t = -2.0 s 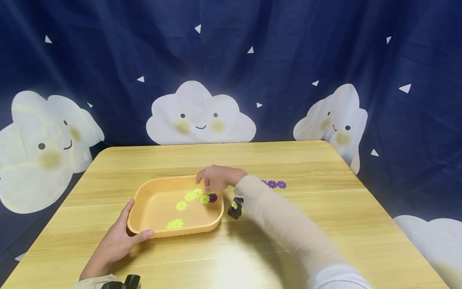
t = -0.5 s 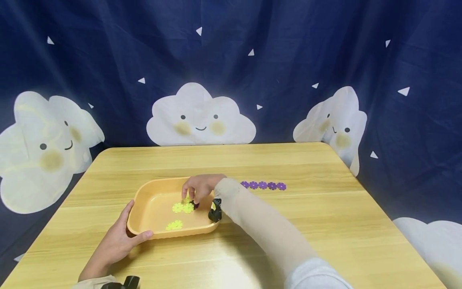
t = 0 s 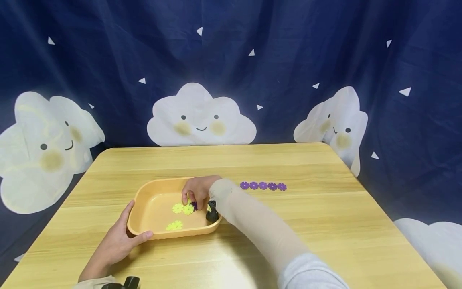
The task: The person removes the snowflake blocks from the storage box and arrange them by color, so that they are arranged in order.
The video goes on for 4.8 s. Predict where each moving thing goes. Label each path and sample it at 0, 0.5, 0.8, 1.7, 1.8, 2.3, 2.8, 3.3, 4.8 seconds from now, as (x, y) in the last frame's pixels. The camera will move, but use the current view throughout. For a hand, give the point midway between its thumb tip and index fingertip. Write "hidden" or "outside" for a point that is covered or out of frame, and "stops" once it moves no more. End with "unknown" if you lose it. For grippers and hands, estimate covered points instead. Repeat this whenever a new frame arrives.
purple snowflake block: (193, 206) (192, 205) (191, 204) (191, 199) (191, 197) (195, 192) (204, 186) (217, 178) (257, 175)
right hand: (190, 208) (191, 209) (190, 209) (188, 204) (188, 202) (193, 196) (201, 188) (215, 181) (256, 177)

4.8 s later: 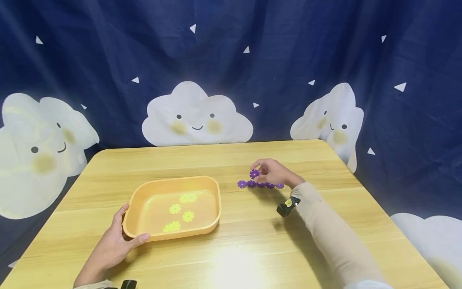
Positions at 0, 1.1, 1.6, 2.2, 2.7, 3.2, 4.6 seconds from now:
purple snowflake block: (254, 173) (279, 179) (287, 181) (288, 183) (289, 184) (286, 184) hidden
right hand: (253, 176) (279, 181) (287, 182) (287, 185) (288, 185) (283, 181) (234, 175)

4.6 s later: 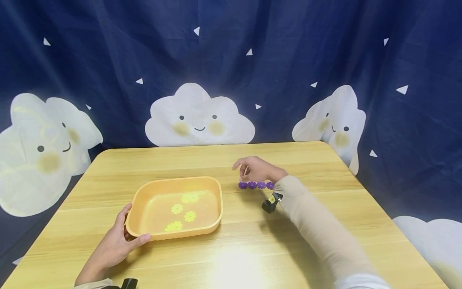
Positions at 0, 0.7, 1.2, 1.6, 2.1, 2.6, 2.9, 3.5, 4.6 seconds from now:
yellow snowflake block: (193, 197) (193, 197) (193, 197) (193, 197) (193, 197) (193, 197) (193, 197) (188, 206) (189, 207)
right hand: (235, 176) (207, 182) (194, 187) (187, 191) (186, 201) (186, 203) (186, 203) (185, 207) (189, 206)

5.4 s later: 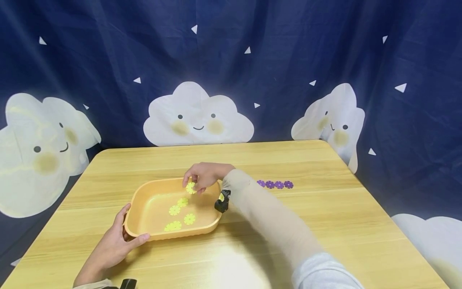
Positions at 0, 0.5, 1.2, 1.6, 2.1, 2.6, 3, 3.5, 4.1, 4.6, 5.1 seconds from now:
yellow snowflake block: (191, 188) (209, 177) (229, 175) (236, 181) (240, 190) (241, 197) stops
right hand: (187, 189) (206, 179) (227, 177) (234, 183) (239, 193) (240, 200) (242, 201) (242, 202) (241, 202) (238, 197) (226, 189)

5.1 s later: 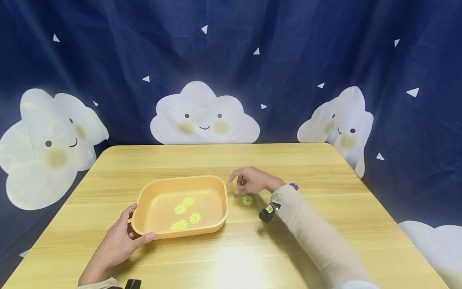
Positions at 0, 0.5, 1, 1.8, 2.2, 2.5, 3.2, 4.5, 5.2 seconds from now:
yellow snowflake block: (188, 201) (188, 201) (188, 201) (188, 201) (188, 201) (188, 203) (191, 206) (199, 186) (219, 176)
right hand: (231, 189) (216, 185) (200, 187) (184, 199) (186, 203) (186, 206) (192, 208) (197, 188) (217, 178)

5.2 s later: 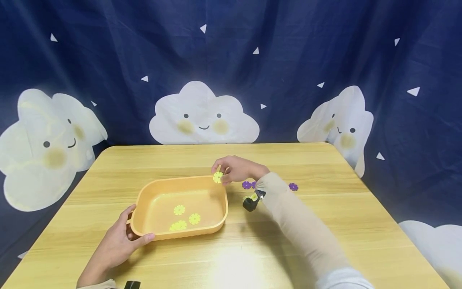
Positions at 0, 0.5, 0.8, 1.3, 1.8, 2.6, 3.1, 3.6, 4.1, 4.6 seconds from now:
yellow snowflake block: (218, 177) (235, 177) (243, 181) (253, 187) (257, 195) (257, 199) (257, 200) (257, 199) (257, 199) hidden
right hand: (216, 179) (232, 181) (240, 185) (251, 191) (254, 200) (254, 203) (252, 198) (243, 188) (227, 184) (212, 187)

